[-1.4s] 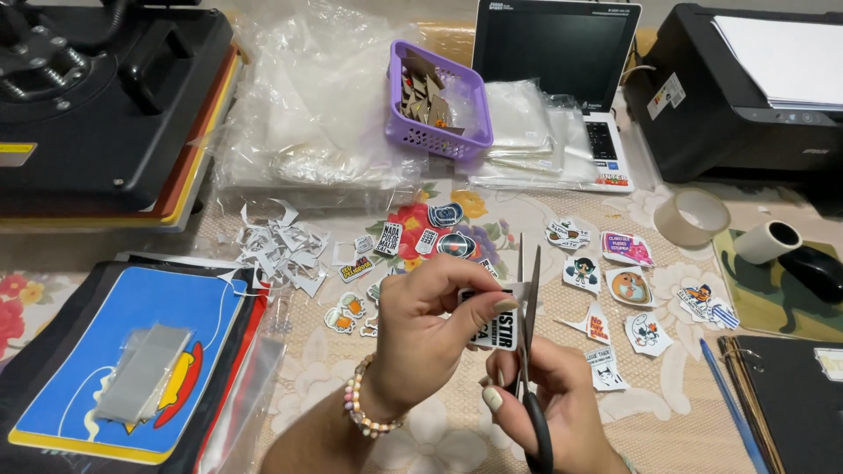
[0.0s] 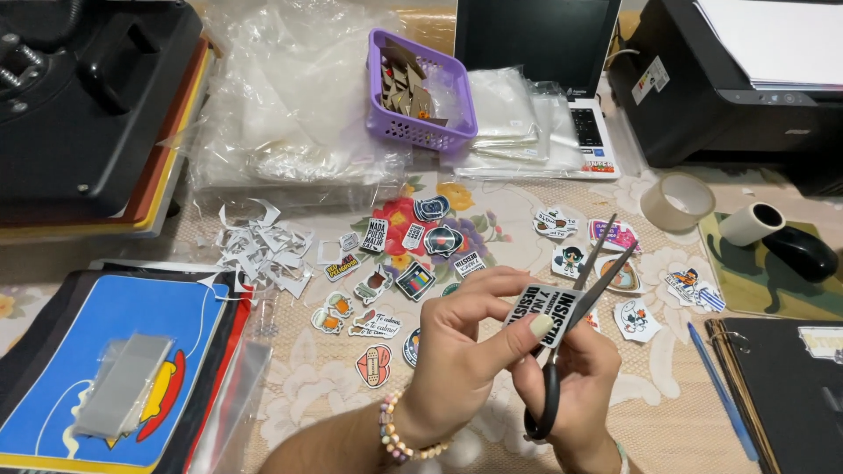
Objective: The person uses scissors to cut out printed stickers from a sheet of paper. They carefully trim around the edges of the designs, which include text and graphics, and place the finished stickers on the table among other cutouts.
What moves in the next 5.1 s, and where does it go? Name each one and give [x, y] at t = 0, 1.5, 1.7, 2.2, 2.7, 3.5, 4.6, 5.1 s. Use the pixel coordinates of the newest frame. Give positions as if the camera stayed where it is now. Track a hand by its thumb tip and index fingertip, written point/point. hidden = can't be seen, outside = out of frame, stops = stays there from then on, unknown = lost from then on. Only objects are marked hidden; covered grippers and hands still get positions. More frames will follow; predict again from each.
black-handled scissors: [566, 324] [588, 331] [590, 335] [591, 359] [590, 375] [589, 383] [585, 380] [580, 371]
black-and-white INSISTIR sticker: [543, 313] [560, 320] [563, 322] [561, 327] [554, 333] [553, 347] [549, 344] [552, 335]
left hand: [545, 324]/[540, 321] [562, 334]/[566, 322] [561, 335]/[555, 344] [560, 341]/[568, 305] [553, 347]/[561, 329] [550, 359]/[550, 353] [550, 354]/[552, 348] [553, 345]/[545, 343]
right hand: [519, 350]/[523, 329] [540, 352]/[556, 351] [543, 356]/[553, 350] [550, 382]/[565, 387] [554, 399]/[573, 404] [560, 422]/[589, 433] [562, 418]/[573, 427] [557, 411]/[571, 424]

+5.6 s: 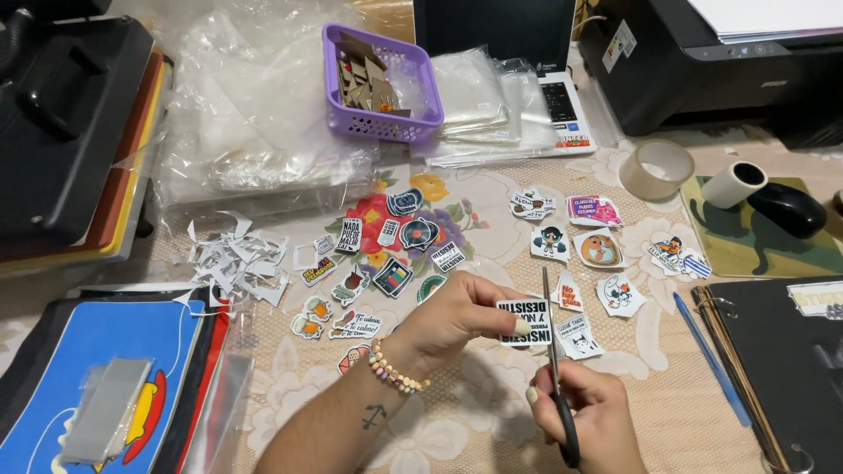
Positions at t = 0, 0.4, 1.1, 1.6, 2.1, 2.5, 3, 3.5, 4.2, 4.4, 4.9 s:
black-handled scissors: [553, 357] [598, 344] [551, 269] [457, 215] [591, 251] [598, 259] [576, 286] stops
black-and-white INSISTIR sticker: [524, 321] [516, 313] [503, 305] [448, 254] stops
white sticker border offcut: [511, 355] [511, 355] [511, 355] [511, 355] [511, 355] [525, 368] hidden hidden hidden hidden hidden
left hand: [526, 330]/[528, 325] [520, 322]/[508, 325] [492, 314]/[485, 303] [397, 294]/[395, 294] [482, 364]/[488, 345] [511, 358]/[514, 356] [347, 270]/[348, 268] [270, 248]/[273, 243] [296, 261]/[294, 249] [293, 261]/[296, 249] [282, 240]/[289, 239]
right hand: [530, 394]/[543, 406] [558, 373]/[568, 378] [506, 307]/[529, 299] [454, 249]/[460, 244] [552, 263]/[580, 244] [567, 269]/[595, 256] [549, 286]/[573, 278] [551, 287]/[573, 280] [554, 287]/[571, 282] stops

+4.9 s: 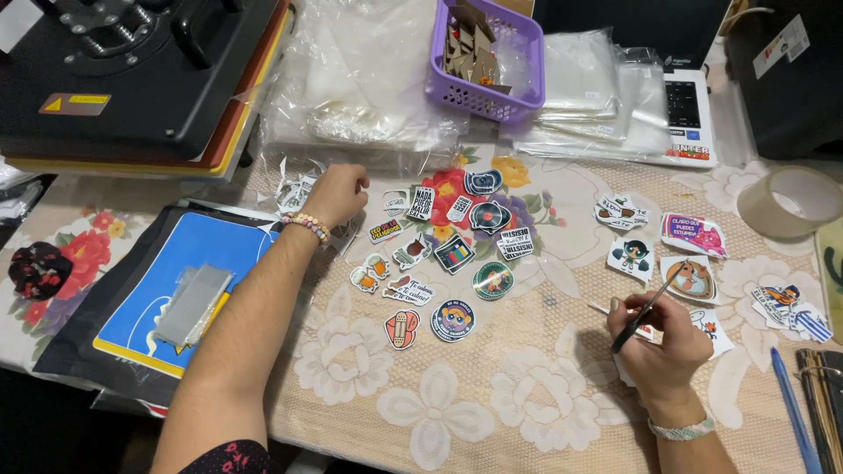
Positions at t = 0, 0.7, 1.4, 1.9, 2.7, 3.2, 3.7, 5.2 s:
black-handled scissors: [648, 307] [644, 304] [643, 305] [641, 306] [635, 312] [628, 316] stops
yellow-lettered sticker: [385, 229] [385, 229] [385, 229] [385, 229] [532, 204] stops
sticker with two orange figures: [369, 273] [369, 273] [369, 273] [369, 273] [369, 273] [369, 273] [374, 278] [556, 234]
left hand: [360, 192]/[367, 192] [383, 187]/[389, 198] [311, 188]/[326, 189] [379, 236]/[378, 227] [527, 188]/[533, 187] [358, 272]/[371, 257] [360, 274]/[360, 270] [537, 202]/[539, 195]
right hand: [619, 299]/[643, 298] [618, 299]/[640, 297] [616, 300]/[637, 299] [616, 300]/[636, 300] [610, 302]/[627, 304] [604, 307]/[622, 304] [604, 309]/[624, 304] [603, 310]/[619, 310]

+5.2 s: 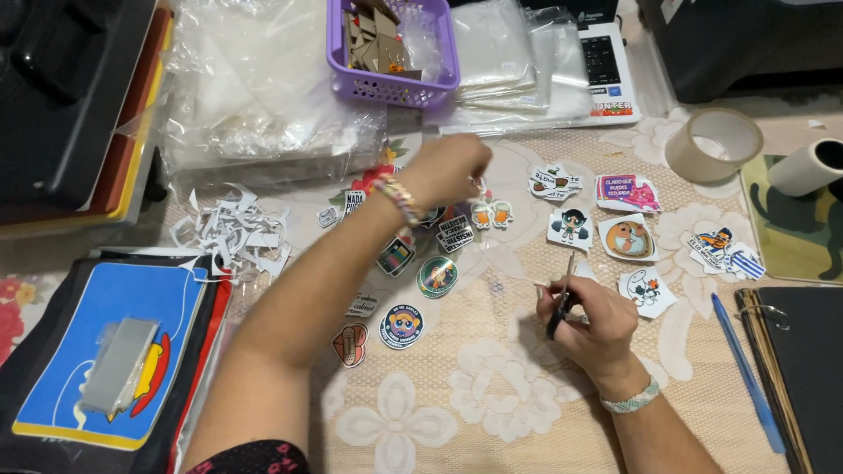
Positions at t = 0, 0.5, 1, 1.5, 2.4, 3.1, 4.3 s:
black-handled scissors: [564, 294] [566, 292] [564, 289] [564, 291] [567, 287] [711, 245] [580, 289]
tiny gray-and-white sticker: [327, 216] [327, 216] [327, 216] [326, 214] [429, 230] [423, 239] [423, 239]
orange No hay plata sticker: hidden hidden hidden hidden hidden [585, 286] [485, 288]
left hand: [468, 185]/[468, 177] [333, 301]/[315, 293] [327, 256]/[325, 252] [327, 224]/[327, 213] [426, 245]/[429, 232] [562, 287]/[569, 274] [497, 280]/[495, 278]
right hand: [541, 287]/[555, 285] [544, 285]/[557, 285] [544, 284]/[557, 282] [546, 280]/[559, 278] [548, 280]/[562, 280] [671, 228]/[727, 228] [531, 310]/[555, 295]

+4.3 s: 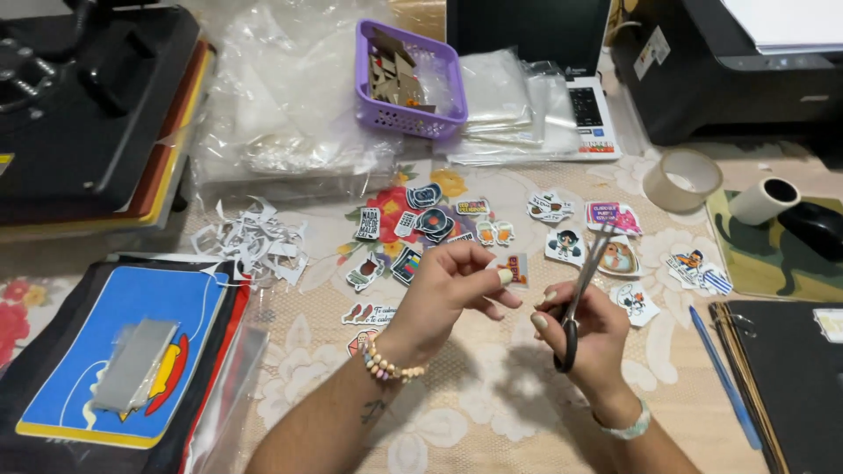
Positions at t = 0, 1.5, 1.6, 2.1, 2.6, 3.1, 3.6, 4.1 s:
black-handled scissors: [580, 292] [498, 300] [499, 300] [492, 302] [490, 309] [481, 312] [499, 306] [507, 303]
orange No hay plata sticker: [512, 270] [469, 267] [470, 267] [450, 262] [461, 270] [450, 274] [468, 270] [467, 271]
left hand: [512, 276]/[509, 276] [465, 271]/[462, 286] [465, 272]/[465, 283] [449, 267]/[445, 286] [458, 279]/[455, 281] [447, 285]/[440, 285] [472, 296]/[475, 263] [470, 276]/[460, 309]
right hand: [536, 311]/[557, 298] [457, 325]/[478, 324] [457, 326]/[478, 325] [451, 328]/[471, 334] [448, 335]/[470, 335] [441, 345]/[470, 349] [454, 341]/[478, 352] [463, 334]/[479, 327]

